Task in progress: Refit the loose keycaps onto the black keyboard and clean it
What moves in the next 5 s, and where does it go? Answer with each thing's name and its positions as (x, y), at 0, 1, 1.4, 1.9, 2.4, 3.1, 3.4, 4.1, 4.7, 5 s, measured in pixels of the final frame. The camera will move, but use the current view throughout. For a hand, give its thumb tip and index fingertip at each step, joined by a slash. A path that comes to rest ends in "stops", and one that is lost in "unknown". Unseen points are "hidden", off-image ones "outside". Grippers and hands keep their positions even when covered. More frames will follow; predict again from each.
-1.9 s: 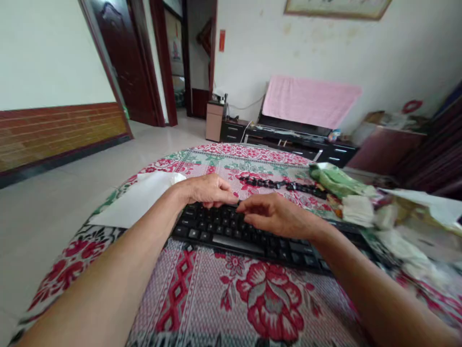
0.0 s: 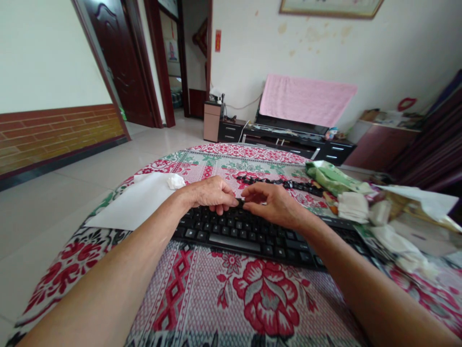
black keycap: (240, 201) (246, 208) (248, 207) (248, 199) (248, 200) (248, 196) (239, 209) (235, 217) stops
left hand: (239, 205)/(231, 208) (236, 200)/(231, 205) (236, 195)/(231, 198) (248, 203)/(245, 203) (249, 196)/(243, 199) (247, 196)/(246, 196) (236, 188)/(234, 192) (234, 216)/(232, 215) stops
right hand: (246, 206)/(241, 201) (252, 213)/(245, 212) (253, 214)/(246, 211) (252, 207)/(244, 201) (251, 199)/(247, 196) (247, 200)/(249, 195) (243, 213)/(236, 212) (239, 219)/(236, 218) (241, 218)/(237, 221) (245, 216)/(237, 215)

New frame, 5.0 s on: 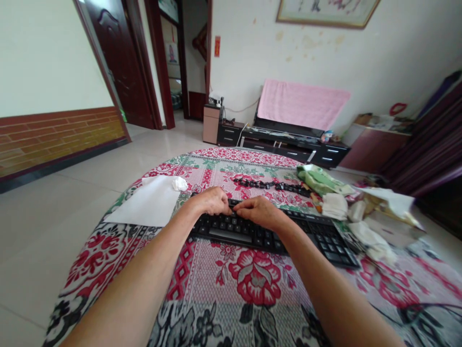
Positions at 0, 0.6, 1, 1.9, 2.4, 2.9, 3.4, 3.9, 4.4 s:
black keycap: hidden hidden (244, 183) (236, 189) (242, 203) (240, 213) (239, 215) hidden hidden
left hand: (230, 213)/(226, 214) (230, 216)/(227, 214) (230, 207)/(226, 209) (237, 187)/(237, 190) (243, 205)/(246, 197) (237, 203)/(235, 205) (237, 215)/(235, 215) (235, 195)/(230, 198) (234, 193)/(230, 195)
right hand: (240, 213)/(233, 212) (239, 214)/(235, 218) (247, 186)/(244, 191) (241, 189)/(235, 189) (245, 208)/(238, 207) (244, 215)/(241, 216) (245, 217)/(241, 221) (250, 185)/(246, 185) (246, 182)/(245, 181)

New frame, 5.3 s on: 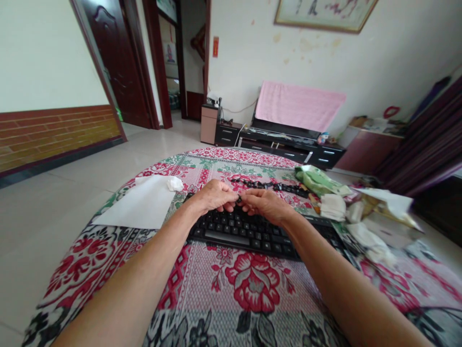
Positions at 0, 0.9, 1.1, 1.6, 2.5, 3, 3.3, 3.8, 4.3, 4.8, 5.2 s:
black keyboard: (260, 233) (260, 233) (260, 233) (260, 233) (260, 233) (260, 232) (261, 230) (256, 220) (250, 218) stops
black keycap: (240, 200) (242, 199) (245, 211) (245, 216) (244, 215) hidden hidden hidden hidden hidden hidden
left hand: (238, 197)/(235, 203) (242, 197)/(239, 207) (240, 197)/(234, 207) (241, 214)/(239, 217) (243, 213)/(239, 215) (210, 194)/(203, 195) (216, 195)/(207, 196) (214, 187)/(204, 188) (232, 181)/(234, 183) (248, 184)/(250, 185) (249, 185)/(245, 187)
right hand: (241, 198)/(239, 200) (245, 202)/(240, 200) (249, 215)/(246, 217) (249, 219)/(244, 223) (251, 215)/(250, 227) (323, 218)/(317, 216) (322, 217)/(316, 213) (309, 204)/(302, 206) (260, 182)/(255, 183) (267, 183)/(262, 183) (266, 183)/(261, 184)

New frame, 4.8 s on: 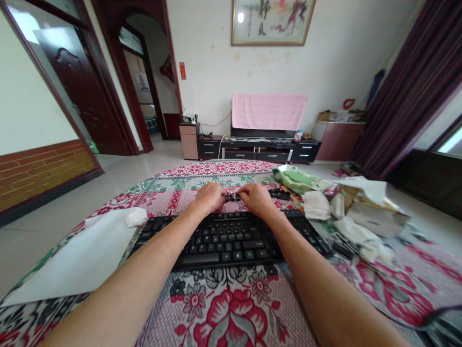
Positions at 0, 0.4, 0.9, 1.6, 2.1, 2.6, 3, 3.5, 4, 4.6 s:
black keycap: (232, 198) (236, 196) (219, 198) (226, 217) (221, 224) (222, 224) (223, 226) hidden hidden hidden
black keycap: hidden hidden hidden hidden hidden hidden hidden (234, 198) (231, 197) (225, 206)
left hand: (223, 199)/(227, 199) (225, 199)/(222, 201) (218, 199)/(214, 202) (218, 219)/(221, 223) (214, 225)/(215, 229) (214, 225)/(216, 230) (219, 229)/(216, 229) (219, 227)/(217, 228) (215, 214)/(214, 219) (225, 209)/(227, 207)
right hand: (242, 193)/(238, 194) (242, 194)/(237, 195) (223, 199)/(219, 202) (227, 223)/(224, 225) (224, 226)/(225, 233) (223, 227)/(232, 233) (224, 227)/(229, 234) (237, 198)/(237, 203) (236, 199)/(234, 200) (226, 208)/(220, 208)

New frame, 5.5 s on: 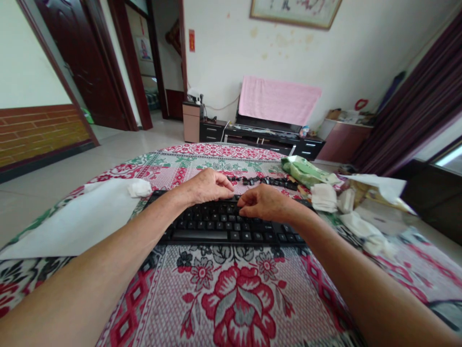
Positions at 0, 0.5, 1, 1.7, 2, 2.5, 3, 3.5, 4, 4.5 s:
black keycap: hidden hidden hidden hidden (248, 181) (244, 180) (246, 182) (247, 208) stops
left hand: (233, 196)/(233, 193) (237, 208)/(234, 209) (236, 210)/(234, 210) (233, 210)/(231, 212) (235, 209)/(234, 211) (230, 193)/(230, 197) (230, 192)/(230, 195) (235, 198)/(234, 200) (244, 208)/(241, 209) (243, 208)/(242, 209)
right hand: (244, 213)/(244, 215) (243, 214)/(246, 214) (242, 215)/(244, 214) (242, 216)/(242, 215) (253, 189)/(251, 193) (250, 183)/(245, 181) (249, 185)/(248, 184) (253, 213)/(249, 214) (251, 214)/(250, 215) (253, 210)/(252, 215)

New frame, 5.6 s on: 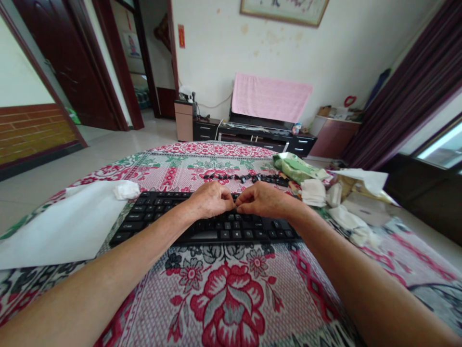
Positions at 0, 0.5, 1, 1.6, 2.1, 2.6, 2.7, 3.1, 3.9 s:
black keycap: (235, 206) (236, 206) (235, 207) (235, 198) (232, 192) (233, 196) (233, 198) (233, 206) (235, 209)
left hand: (232, 204)/(231, 209) (233, 205)/(231, 208) (233, 207)/(231, 209) (234, 203)/(231, 207) (231, 192)/(227, 198) (231, 193)/(223, 201) (230, 195)/(222, 202) (231, 205)/(230, 208) (228, 212)/(238, 214)
right hand: (242, 210)/(240, 214) (243, 210)/(243, 216) (243, 210)/(246, 216) (241, 204)/(243, 210) (233, 198)/(230, 192) (243, 208)/(236, 209) (243, 210)/(237, 210) (239, 211)/(235, 214) (239, 212)/(234, 214)

